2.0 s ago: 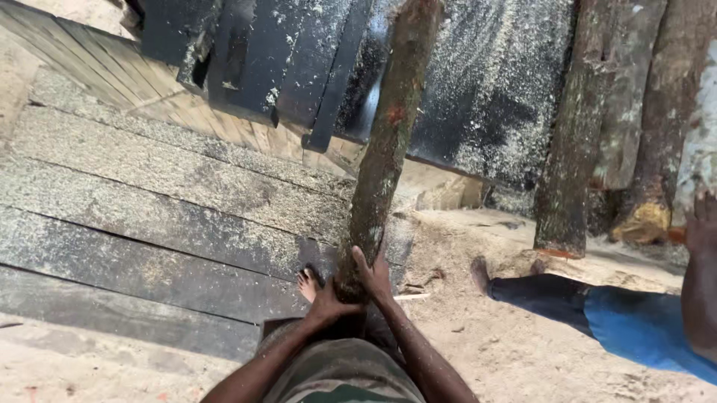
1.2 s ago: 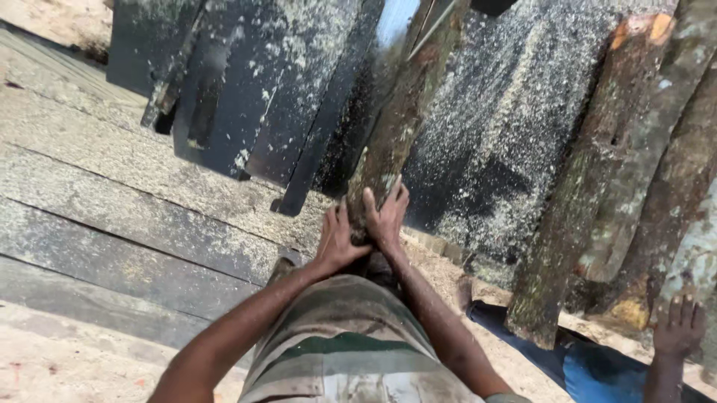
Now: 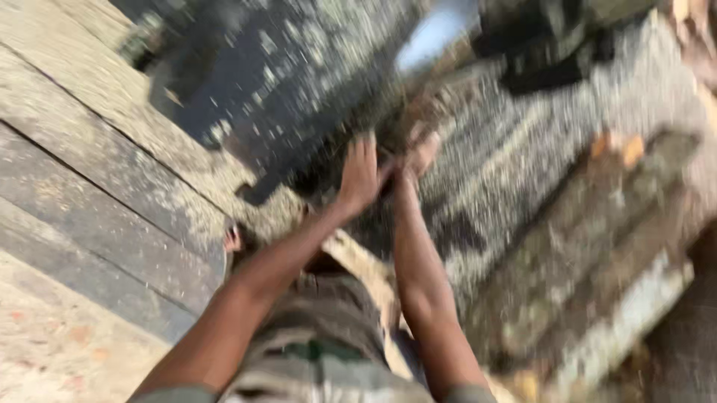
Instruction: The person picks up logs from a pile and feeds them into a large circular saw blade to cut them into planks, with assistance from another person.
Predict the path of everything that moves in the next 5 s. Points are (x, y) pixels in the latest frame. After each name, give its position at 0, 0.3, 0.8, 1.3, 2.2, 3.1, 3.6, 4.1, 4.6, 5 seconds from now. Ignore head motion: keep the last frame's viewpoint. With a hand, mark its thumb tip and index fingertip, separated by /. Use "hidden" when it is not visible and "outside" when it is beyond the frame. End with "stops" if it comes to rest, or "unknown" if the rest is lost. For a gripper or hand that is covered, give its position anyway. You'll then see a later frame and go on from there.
bark-covered log with a red mark: (429, 110) (447, 72) (445, 76) (385, 128) (282, 168) (356, 103) (357, 135) (376, 83) (406, 51) hidden
long dark brown log: (543, 252) (543, 252) (543, 252) (543, 252) (543, 252) (543, 252) (543, 252) (543, 252) (543, 252) (483, 266)
left hand: (392, 161)/(367, 133) (277, 223)/(274, 220) (214, 217)/(237, 226) (234, 263)/(229, 257) (182, 300)/(178, 289) (309, 196)/(298, 135) (277, 205)/(296, 185) (324, 109)/(347, 92) (293, 170)/(298, 159) (287, 247)/(294, 237)
right hand: (431, 123)/(429, 116) (472, 81)/(469, 80) (274, 166)/(295, 147) (385, 146)/(418, 144) (210, 223)/(268, 220) (310, 108)/(361, 118) (303, 184)/(334, 180) (351, 147)/(374, 139) (421, 340)/(424, 337) (393, 305)/(435, 328)

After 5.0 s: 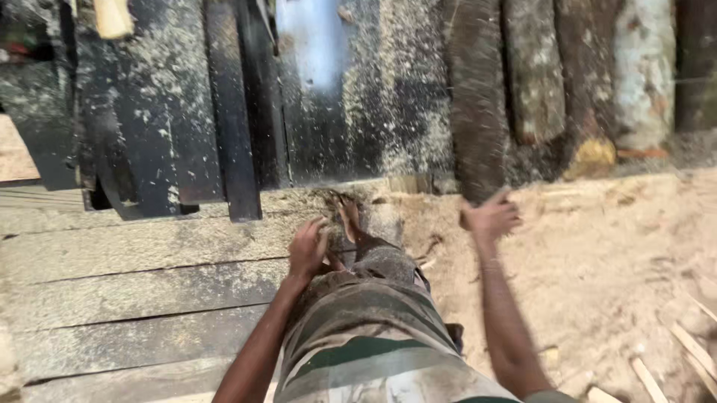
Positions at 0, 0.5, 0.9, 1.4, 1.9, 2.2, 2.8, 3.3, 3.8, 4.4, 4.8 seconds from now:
long dark brown log: (478, 101) (391, 108) (371, 109) (323, 208) (278, 252) (245, 232) (208, 163) (187, 66) (198, 40) (195, 25) (193, 14)
left hand: (326, 232)/(325, 221) (419, 200)/(383, 184) (407, 178)/(390, 191) (374, 320)/(361, 296) (350, 367)/(342, 338) (332, 348)/(297, 309) (306, 288)/(292, 269) (291, 191)/(274, 190) (299, 130)/(252, 127) (286, 100)/(247, 118) (284, 73)/(248, 98)
right hand: (457, 203)/(510, 189) (435, 187)/(428, 184) (398, 177)/(395, 174) (347, 298)/(373, 265) (320, 342)/(353, 301) (299, 325)/(334, 286) (266, 264)/(296, 234) (252, 154)/(283, 128) (244, 81)/(276, 60) (294, 87)/(291, 100) (292, 62)/(294, 62)

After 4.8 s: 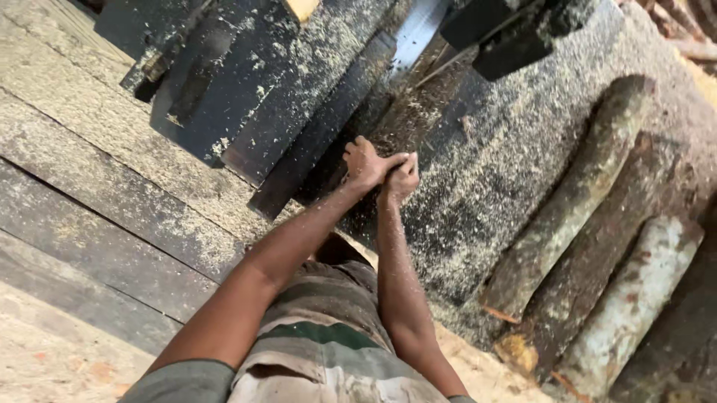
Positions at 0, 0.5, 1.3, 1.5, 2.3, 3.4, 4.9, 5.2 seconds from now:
long dark brown log: (419, 103) (431, 105) (509, 81) (509, 81) (407, 227) (301, 286) (366, 173) (361, 182)
left hand: (405, 157)/(357, 142) (380, 171)/(355, 144) (240, 299)/(233, 295) (227, 302)/(218, 297) (242, 345)/(237, 324) outside/(220, 368) (335, 237)/(309, 197) (336, 235)/(310, 205)
right hand: (414, 153)/(410, 150) (447, 117)/(436, 118) (440, 196)/(482, 205) (459, 226)/(484, 233) (380, 238)/(433, 234) (246, 356)/(295, 331) (363, 207)/(376, 200) (341, 234)/(356, 224)

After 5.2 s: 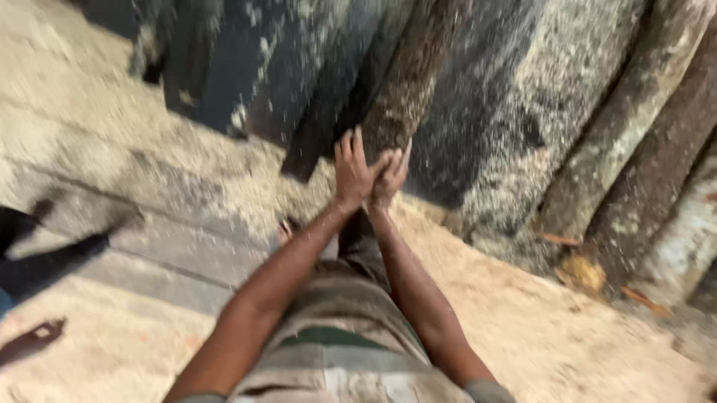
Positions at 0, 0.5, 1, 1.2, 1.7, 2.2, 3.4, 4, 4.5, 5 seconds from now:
long dark brown log: (411, 78) (426, 61) (422, 55) (463, 42) (463, 42) (425, 131) (353, 155) (392, 90) (391, 96) (397, 97)
left hand: (391, 151)/(356, 124) (416, 103)/(372, 79) (289, 295)/(281, 290) (253, 300)/(246, 296) (263, 314)/(252, 307) (321, 293)/(306, 269) (283, 323)/(269, 306) (353, 232)/(329, 177) (341, 226)/(335, 181) (331, 204)/(343, 181)
right hand: (396, 150)/(409, 138) (427, 96)/(423, 92) (463, 32)/(468, 32) (441, 102)/(465, 93) (364, 225)/(358, 223) (408, 152)/(460, 137) (292, 251)/(346, 236) (337, 156)/(389, 148) (340, 157)/(394, 143) (341, 153)/(384, 150)

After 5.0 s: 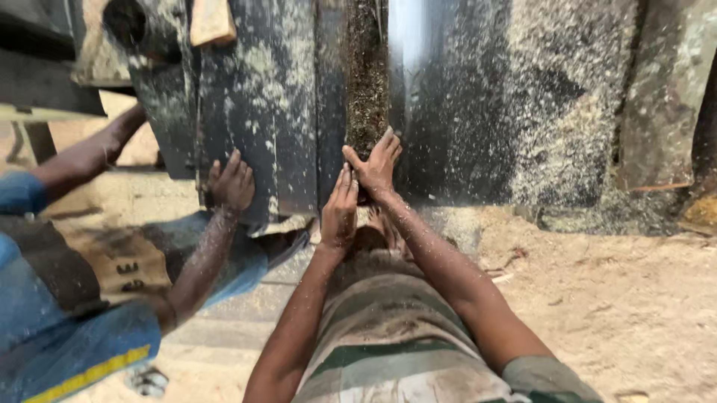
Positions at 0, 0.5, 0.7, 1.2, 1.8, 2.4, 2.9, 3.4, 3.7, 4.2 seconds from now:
long dark brown log: (366, 78) (369, 27) (358, 12) outside hidden hidden hidden hidden hidden hidden
curved grey-green mottled log: (670, 90) (670, 90) (670, 90) (648, 94) (504, 193) (391, 263) (359, 262) (350, 223) (364, 174) (373, 90)
left hand: (350, 196)/(351, 172) (363, 75)/(373, 48) (363, 62)/(344, 41) (401, 264)/(399, 251) (444, 266)/(419, 247) (416, 328)/(392, 284) (387, 372)/(374, 323) (393, 339)/(376, 297) (399, 296)/(378, 263) (404, 219)/(378, 194)
right hand: (345, 149)/(389, 130) (485, 154)/(496, 140) (573, 154)/(607, 141) (578, 168)/(607, 141) (426, 295)/(442, 263) (394, 284)/(438, 243) (367, 332)/(403, 291) (360, 300)/(398, 258) (366, 254)/(402, 218) (369, 170)/(414, 128)

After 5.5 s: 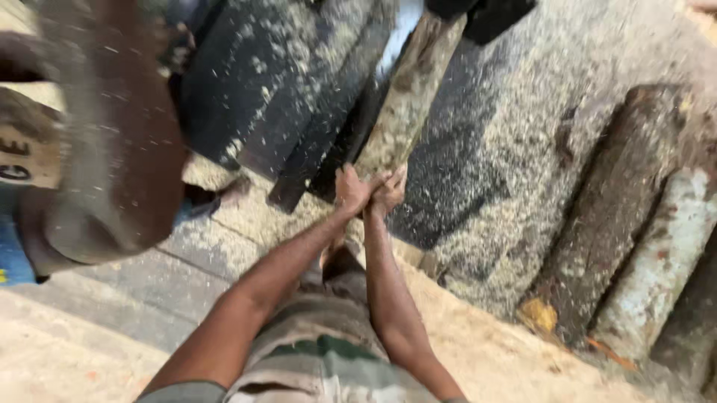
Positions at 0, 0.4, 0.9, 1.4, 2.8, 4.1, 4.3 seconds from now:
curved grey-green mottled log: (409, 98) (415, 94) (429, 87) (471, 77) (310, 321) (371, 222) (378, 203)
left hand: (388, 176)/(348, 165) (404, 148)/(361, 143) (363, 193)/(346, 180) (268, 281)/(264, 276) outside (349, 315)/(326, 256) (368, 275)/(343, 216)
right hand: (401, 168)/(405, 162) (415, 137)/(421, 134) (442, 97)/(445, 95) (504, 117)/(513, 113) outside/(310, 380) (350, 265)/(388, 249) (366, 223)/(402, 210)

